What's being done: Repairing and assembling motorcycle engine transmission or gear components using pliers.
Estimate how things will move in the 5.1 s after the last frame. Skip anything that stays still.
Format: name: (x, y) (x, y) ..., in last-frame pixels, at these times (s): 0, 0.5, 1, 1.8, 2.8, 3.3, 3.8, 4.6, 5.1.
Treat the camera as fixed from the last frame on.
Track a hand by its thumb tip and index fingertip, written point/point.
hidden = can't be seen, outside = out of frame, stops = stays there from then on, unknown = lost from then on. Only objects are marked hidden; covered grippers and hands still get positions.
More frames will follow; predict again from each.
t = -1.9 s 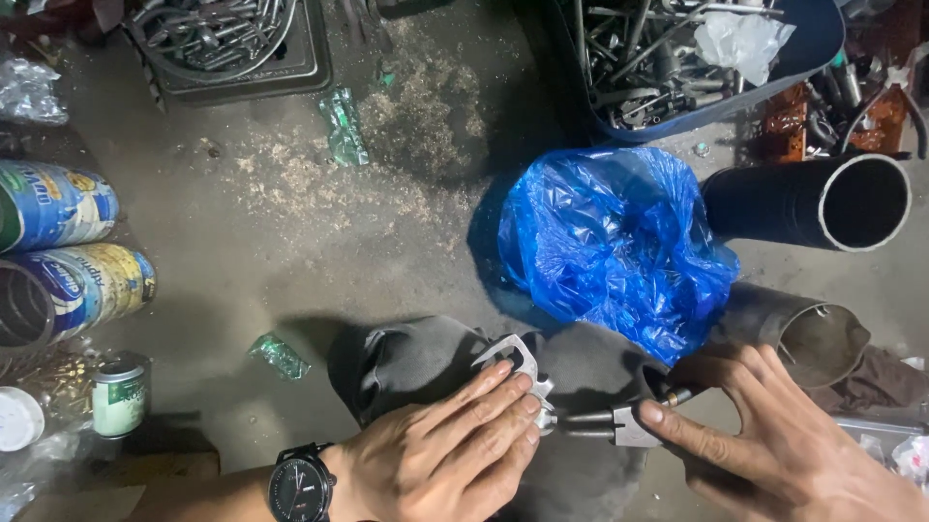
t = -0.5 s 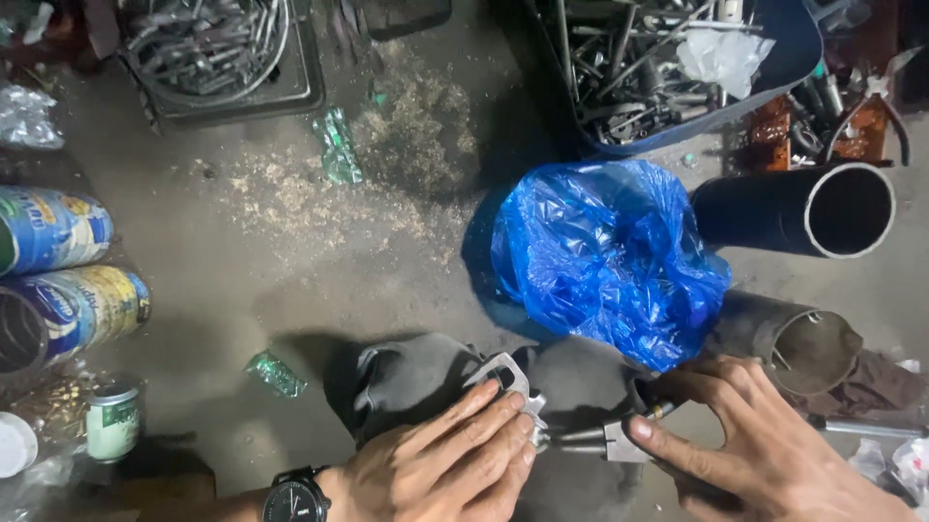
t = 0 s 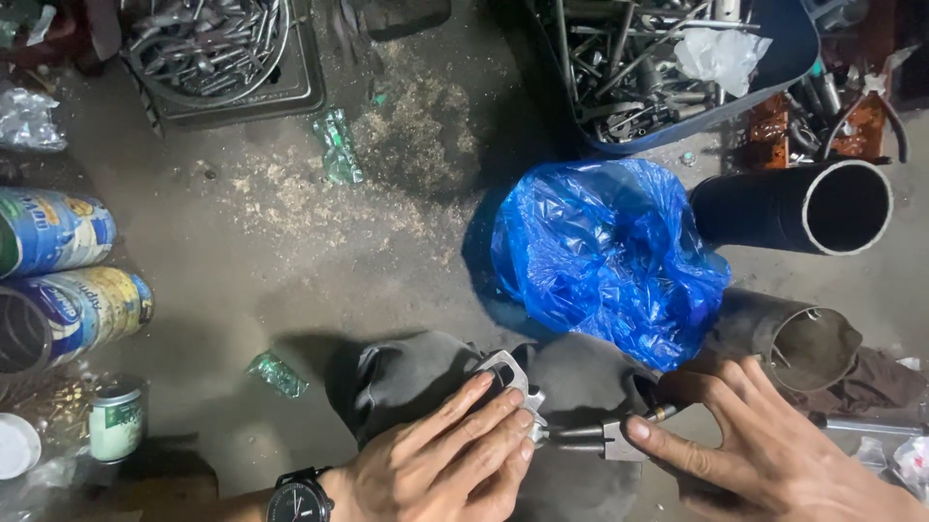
bent-nose circlip pliers: (621, 439) (619, 437) (619, 435) (625, 451) (645, 475) (634, 476) (660, 485) (617, 460) (605, 454)
right hand: (692, 485)/(641, 426) (677, 490)/(624, 420) (675, 467)/(637, 418) (675, 483)/(639, 449) (657, 487)/(687, 433) (661, 491)/(674, 446) (672, 484)/(686, 442) (645, 488)/(625, 459) (649, 480)/(614, 435)

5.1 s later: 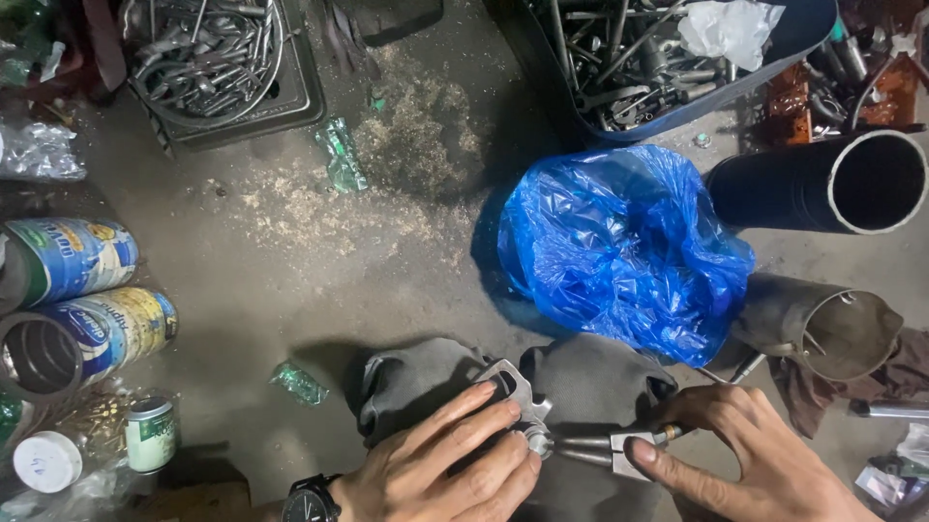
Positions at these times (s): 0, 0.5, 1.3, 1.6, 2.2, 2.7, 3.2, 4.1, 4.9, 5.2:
left hand: (517, 475)/(533, 455) (520, 479)/(537, 454) (518, 475)/(536, 450) (518, 469)/(536, 447) (519, 469)/(534, 448) (526, 467)/(538, 449) (521, 451)/(535, 443) (528, 453)/(536, 444) stops
right hand: (674, 479)/(634, 433) (685, 501)/(645, 444) (725, 504)/(640, 429) (706, 497)/(643, 441) (708, 499)/(644, 436) (695, 509)/(638, 445) (682, 478)/(633, 444) (713, 479)/(647, 450) (718, 482)/(649, 444) (698, 501)/(632, 436)

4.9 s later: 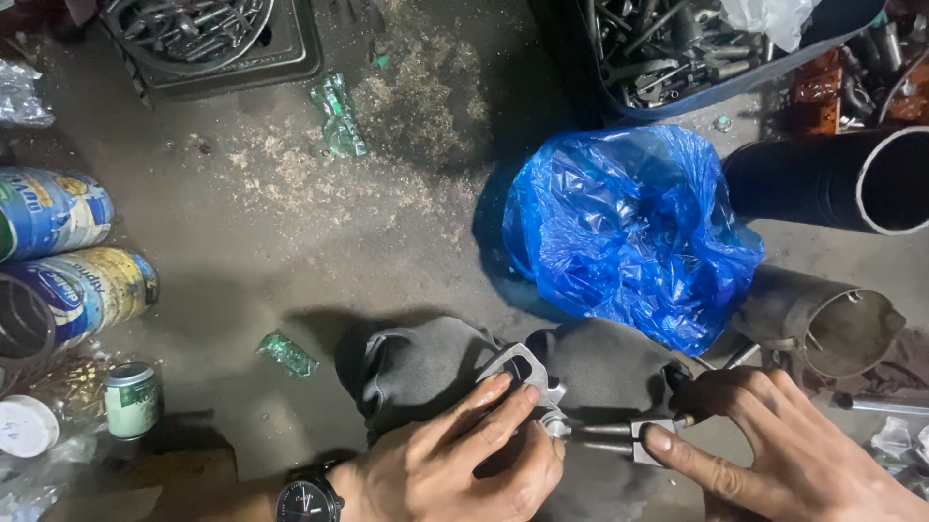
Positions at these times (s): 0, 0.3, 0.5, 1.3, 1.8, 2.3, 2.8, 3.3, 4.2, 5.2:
bent-nose circlip pliers: (642, 442) (637, 443) (635, 440) (682, 245) (633, 255) stops
metal gear shift shaft with slotted plate: (540, 386) (540, 385) (538, 382) (546, 401) (530, 401) (539, 387) (603, 245) (583, 244) (576, 238) (657, 225)
left hand: (540, 460)/(548, 447) (537, 458)/(545, 444) (532, 468)/(546, 441) (534, 462)/(540, 406) (494, 415)/(526, 345) (506, 432)/(530, 361) (603, 266)/(639, 268) (583, 271)/(579, 272) (569, 275)/(577, 263) (592, 283)/(613, 233)
right hand: (719, 480)/(653, 440) (701, 501)/(641, 435) (699, 493)/(636, 433) (685, 312)/(692, 238) (665, 324)/(682, 292) (571, 428)/(584, 394) (786, 158)/(752, 95) (681, 227)/(702, 197) (689, 203)/(683, 159) (827, 332)/(875, 187)

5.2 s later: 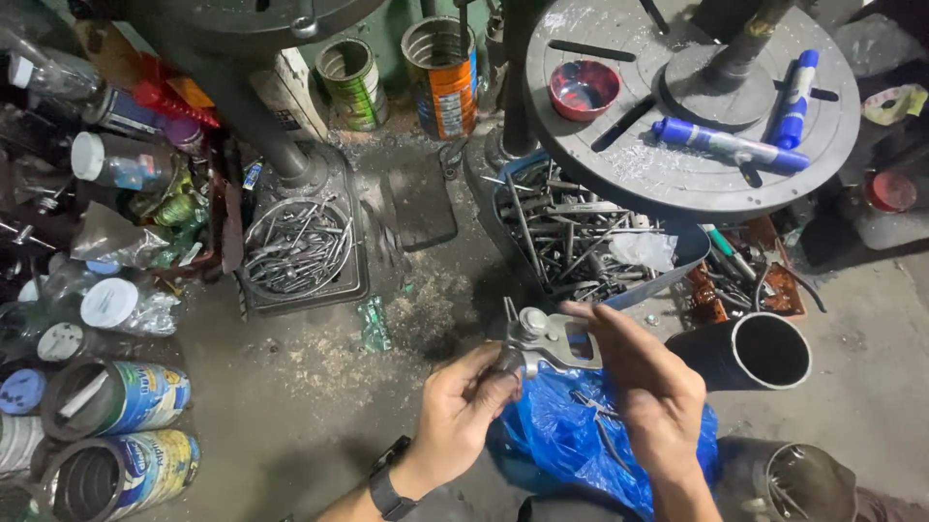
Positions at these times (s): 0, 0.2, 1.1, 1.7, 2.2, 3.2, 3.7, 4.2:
metal gear shift shaft with slotted plate: (531, 342) (526, 350) (535, 366) (471, 332) (455, 323) (539, 410) (545, 423) (554, 434)
left hand: (511, 377)/(522, 355) (506, 381)/(512, 354) (518, 397)/(522, 366) (474, 365)/(484, 358) (467, 356)/(474, 347) (515, 419)/(521, 389) (513, 442)/(530, 400) (517, 450)/(544, 408)
right hand: (604, 380)/(602, 317) (568, 388)/(570, 334) (548, 405)/(570, 332) (517, 411)/(538, 311) (511, 400)/(506, 344) (572, 451)/(579, 389) (580, 448)/(584, 408) (596, 459)/(597, 425)

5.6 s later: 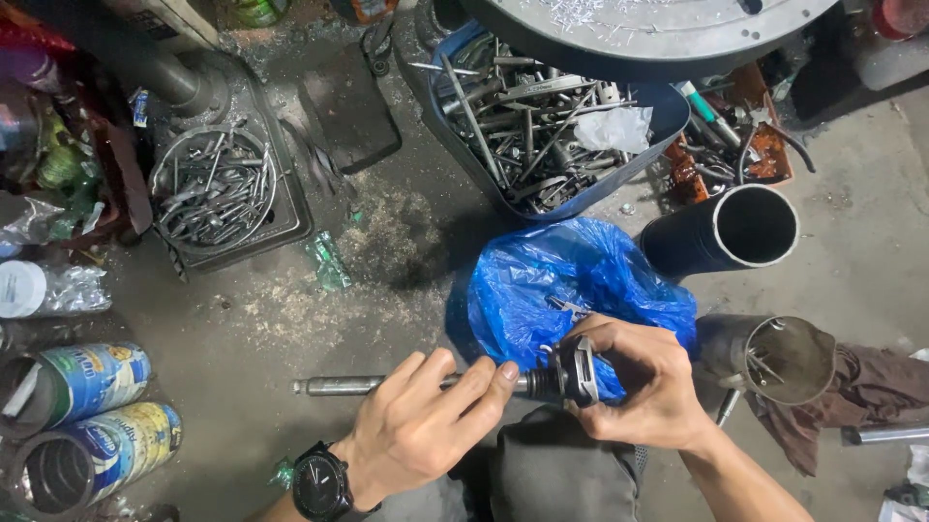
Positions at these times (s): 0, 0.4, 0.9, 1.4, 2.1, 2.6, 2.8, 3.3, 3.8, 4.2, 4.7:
metal gear shift shaft with slotted plate: (523, 383) (507, 366) (487, 365) (487, 332) (461, 305) (455, 323) (456, 323) (450, 331) (448, 329) (453, 329) (420, 270)
left hand: (492, 399)/(506, 367) (468, 388)/(491, 347) (454, 364)/(466, 344) (463, 351)/(459, 327) (429, 340)/(423, 293) (413, 330)/(415, 314) (412, 332)/(424, 313) (411, 330)/(431, 308) (411, 331)/(429, 307) (409, 331)/(430, 306) (426, 316)/(432, 279)
right hand: (582, 405)/(577, 359) (553, 395)/(552, 347) (517, 392)/(528, 341) (526, 357)/(530, 306) (512, 306)/(508, 267) (474, 362)/(477, 295) (468, 370)/(476, 299) (467, 379)/(476, 310) (466, 380)/(478, 310) (526, 331)/(521, 285) (461, 333)/(453, 293)

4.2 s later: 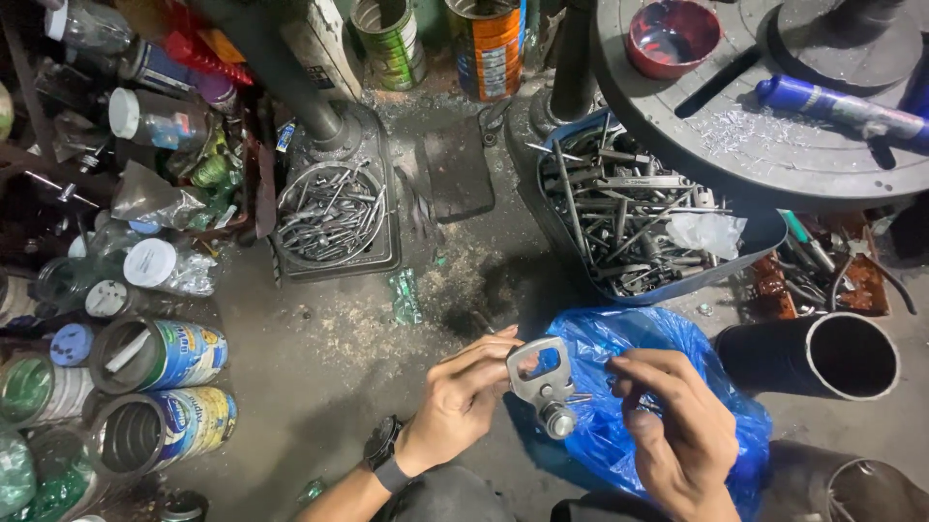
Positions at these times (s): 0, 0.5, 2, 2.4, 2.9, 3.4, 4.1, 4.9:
metal gear shift shaft with slotted plate: (544, 387) (521, 325) (534, 374) (528, 387) (554, 399) (575, 317) (549, 326) (499, 422)
left hand: (500, 380)/(530, 361) (524, 369)/(537, 337) (481, 408)/(476, 337) (478, 382)/(476, 321) (512, 407)/(521, 383) (517, 433)/(507, 358) (539, 399)/(545, 386) (530, 392)/(533, 374)
right hand: (631, 405)/(625, 361) (543, 394)/(542, 353) (610, 415)/(610, 379) (603, 430)/(598, 387) (646, 368)/(625, 342) (563, 337)/(551, 314) (536, 364)/(524, 335) (570, 408)/(564, 393)

